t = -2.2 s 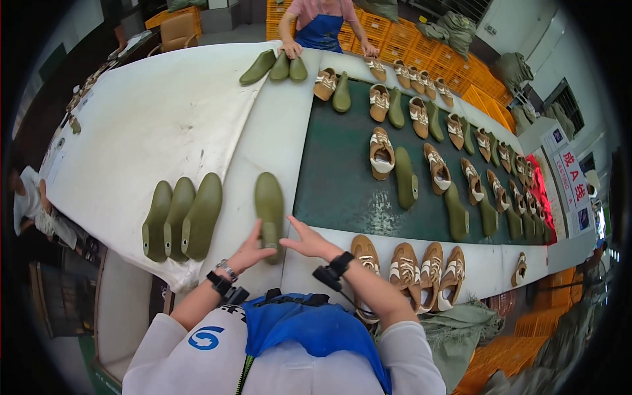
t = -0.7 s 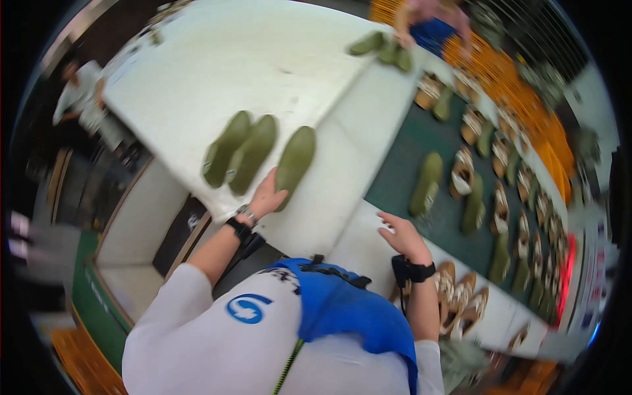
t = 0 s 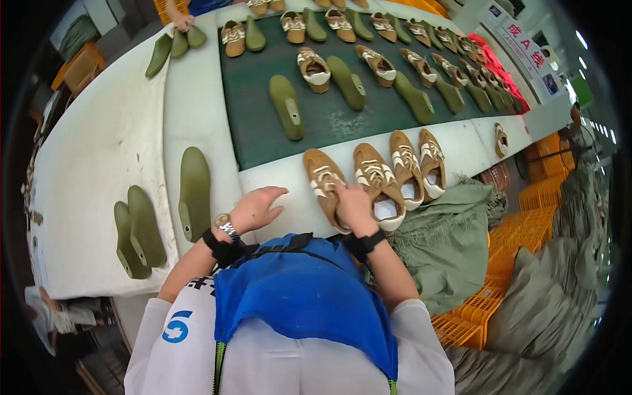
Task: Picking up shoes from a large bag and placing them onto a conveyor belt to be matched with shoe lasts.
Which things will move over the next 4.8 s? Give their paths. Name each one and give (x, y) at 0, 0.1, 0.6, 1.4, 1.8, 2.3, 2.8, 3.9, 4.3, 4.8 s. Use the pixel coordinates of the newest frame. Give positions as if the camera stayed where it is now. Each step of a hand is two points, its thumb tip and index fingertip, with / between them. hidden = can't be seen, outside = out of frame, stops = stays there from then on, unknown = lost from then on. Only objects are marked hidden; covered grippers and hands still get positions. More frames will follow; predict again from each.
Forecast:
green shoe last: (195, 193) (195, 193) (195, 193) (195, 193) (195, 193) (195, 193) (195, 193) (193, 186) (196, 192) (265, 173)
tan and white sneaker: (327, 188) (294, 183) (274, 155) (271, 173) (263, 175) (263, 177) (257, 172) (257, 90) (256, 75) (256, 75)
left hand: (279, 213)/(283, 191) (297, 207)/(297, 178) (273, 163)/(267, 139) (284, 179)/(290, 164) (285, 182)/(285, 173) (271, 205)/(275, 207) (243, 170)/(235, 148) (197, 194)/(187, 180) (201, 205)/(191, 189) (223, 195)/(220, 180)
right hand: (342, 198)/(338, 188) (317, 189)/(314, 181) (298, 162)/(297, 146) (297, 181)/(297, 170) (296, 182)/(294, 167) (304, 172)/(305, 164) (297, 174)/(296, 165) (273, 115)/(269, 102) (273, 196)/(267, 195) (273, 192)/(264, 174)

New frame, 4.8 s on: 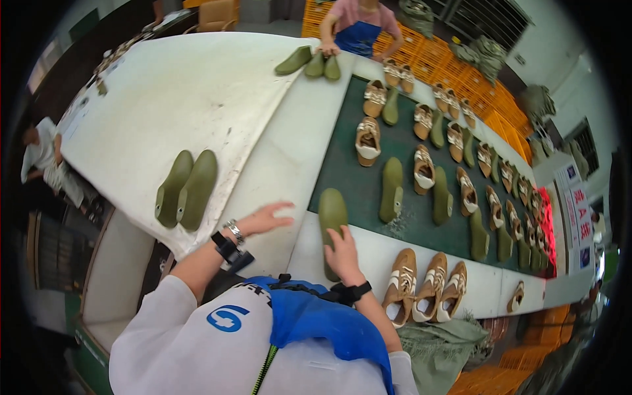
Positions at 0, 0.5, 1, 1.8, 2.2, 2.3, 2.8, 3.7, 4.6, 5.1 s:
green shoe last: (334, 229) (331, 232) (330, 221) (328, 227) (330, 214) (329, 213) (328, 236) (333, 242) (336, 249) (351, 226)
green shoe last: (197, 190) (197, 190) (206, 183) (222, 191) (289, 225) (302, 225) (302, 228) (306, 225) stops
green shoe last: (173, 189) (173, 189) (180, 184) (197, 186) (261, 210) (274, 210) stops
left hand: (290, 223)/(293, 208) (187, 184)/(186, 186) (208, 189)/(193, 185) (223, 201)/(208, 195) (284, 233)/(275, 228) (296, 236)/(287, 231) (300, 231)/(285, 226) (300, 233)/(285, 229) (301, 236)/(286, 229) (296, 239)/(284, 233)
right hand: (328, 247)/(331, 229) (341, 247)/(341, 234) (345, 242)/(352, 230) (343, 234)/(346, 222) (341, 232)/(343, 221) (337, 233)/(341, 221) (318, 237)/(323, 231) (340, 258)/(338, 253) (342, 264)/(340, 257) (344, 256)/(353, 229)

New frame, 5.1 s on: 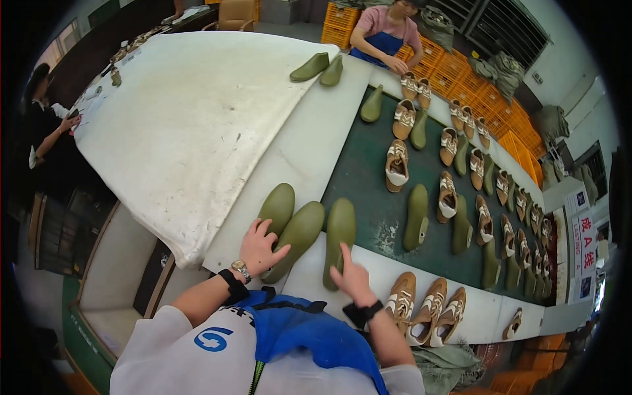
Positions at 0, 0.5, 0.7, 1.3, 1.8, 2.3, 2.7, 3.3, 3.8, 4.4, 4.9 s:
green shoe last: (339, 242) (345, 188) (357, 196) stops
tan and white sneaker: (400, 302) (400, 302) (400, 302) (390, 311) (371, 296) (367, 296) (369, 293) (350, 286) (347, 295) (340, 291) (348, 286)
left hand: (286, 249)/(275, 242) (285, 250)/(272, 243) (281, 246)/(270, 239) (326, 273)/(334, 260) (362, 284)/(380, 267) (348, 279)/(365, 252) (348, 281)/(352, 286) (333, 272)/(345, 272) (339, 280)/(346, 270) (333, 281)/(338, 267) (333, 275)/(335, 262)
right hand: (333, 268)/(344, 243) (337, 209)/(354, 191) (376, 257)/(379, 247) (389, 320)/(400, 306) (377, 290)/(387, 279) (361, 302)/(356, 302) (368, 297)/(377, 295) (340, 306)/(344, 297) (325, 304)/(331, 299) (320, 300)/(326, 291) (316, 293)/(322, 287)

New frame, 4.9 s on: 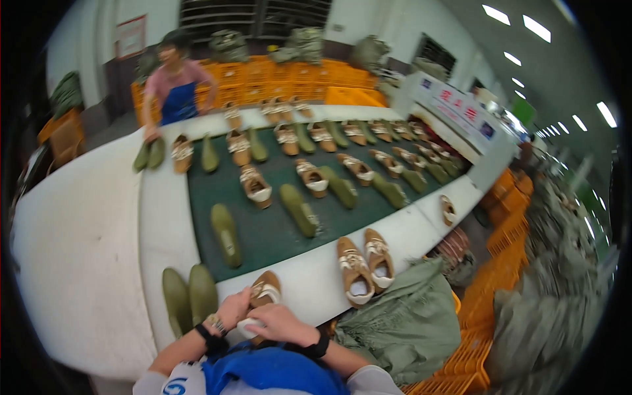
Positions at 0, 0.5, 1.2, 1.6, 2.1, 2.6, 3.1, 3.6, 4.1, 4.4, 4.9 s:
tan and white sneaker: (261, 304) (260, 300) (262, 302) (259, 300) (260, 300) (260, 301) (263, 299) (269, 299) (251, 272) (223, 235) (212, 201)
left hand: (256, 305)/(249, 295) (250, 306)/(246, 297) (249, 306)/(247, 297) (247, 306)/(245, 300) (248, 307)/(244, 300) (248, 307)/(244, 300) (253, 308)/(246, 300) (259, 305)/(256, 297) (230, 295)/(222, 275) (213, 318)/(201, 311) (211, 316)/(201, 311)
right hand: (249, 327)/(250, 320) (247, 327)/(250, 318) (247, 327)/(249, 319) (244, 328)/(247, 320) (244, 328)/(248, 319) (244, 328)/(249, 320) (250, 332)/(253, 318) (258, 332)/(260, 317) (264, 294)/(262, 281) (229, 247)/(230, 236) (288, 239)/(285, 233)

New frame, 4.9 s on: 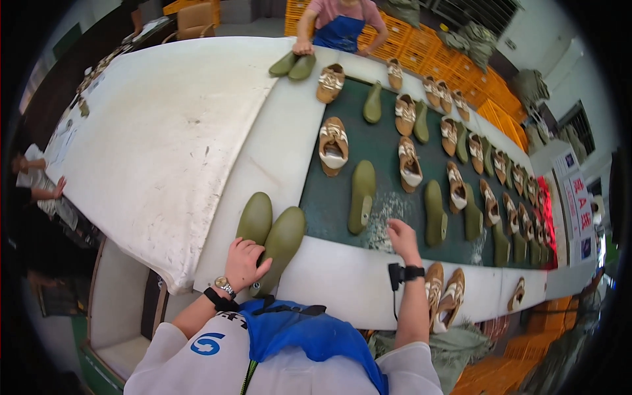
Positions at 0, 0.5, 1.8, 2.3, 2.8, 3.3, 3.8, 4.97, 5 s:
tan and white sneaker: (433, 289) (402, 299) (317, 287) (322, 289) (327, 296) (373, 288) (382, 292) stops
tan and white sneaker: (450, 298) (450, 298) (450, 298) (450, 298) (450, 298) (450, 298) (431, 279) (329, 272) (328, 273)
left hand: (269, 261)/(262, 251) (268, 255)/(263, 247) (310, 270)/(317, 240) (277, 234)/(290, 227) (317, 285)/(319, 288) (287, 273)/(298, 263) (297, 278)/(308, 266) (320, 267)/(319, 255) (320, 268)/(321, 255)
right hand: (388, 230)/(389, 222) (400, 301)/(411, 290) (335, 281)/(326, 267) (342, 291)/(336, 291) (340, 288)/(349, 284) (376, 285)/(381, 276) (409, 281)/(415, 287) (341, 278)/(343, 268) (341, 277)/(342, 268)

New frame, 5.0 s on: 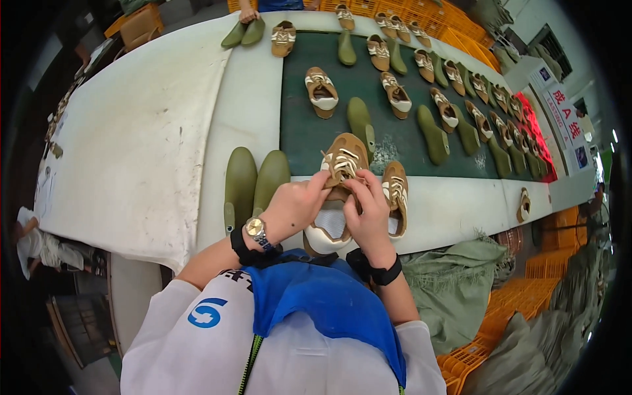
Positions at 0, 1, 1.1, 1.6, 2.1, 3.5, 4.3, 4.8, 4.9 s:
green shoe last: (272, 186) (272, 186) (272, 186) (272, 186) (272, 186) (288, 123) (292, 129) stops
tan and white sneaker: (338, 194) (339, 184) (337, 182) (310, 187) (334, 202) (321, 211) (332, 198) stops
left hand: (329, 193)/(325, 179) (318, 202)/(336, 183) (316, 205)/(328, 194) (300, 186)/(310, 156) (262, 219)/(250, 197) (235, 206)/(236, 204) (241, 208)/(243, 205) (249, 208)/(249, 204) (254, 207)/(254, 203)
right hand: (352, 196)/(350, 185) (360, 195)/(367, 185) (368, 191)/(377, 182) (317, 227)/(320, 209) (337, 250)/(340, 239) (289, 146)/(289, 144) (333, 243)/(335, 230) (324, 237)/(334, 234) (327, 237)/(338, 231)

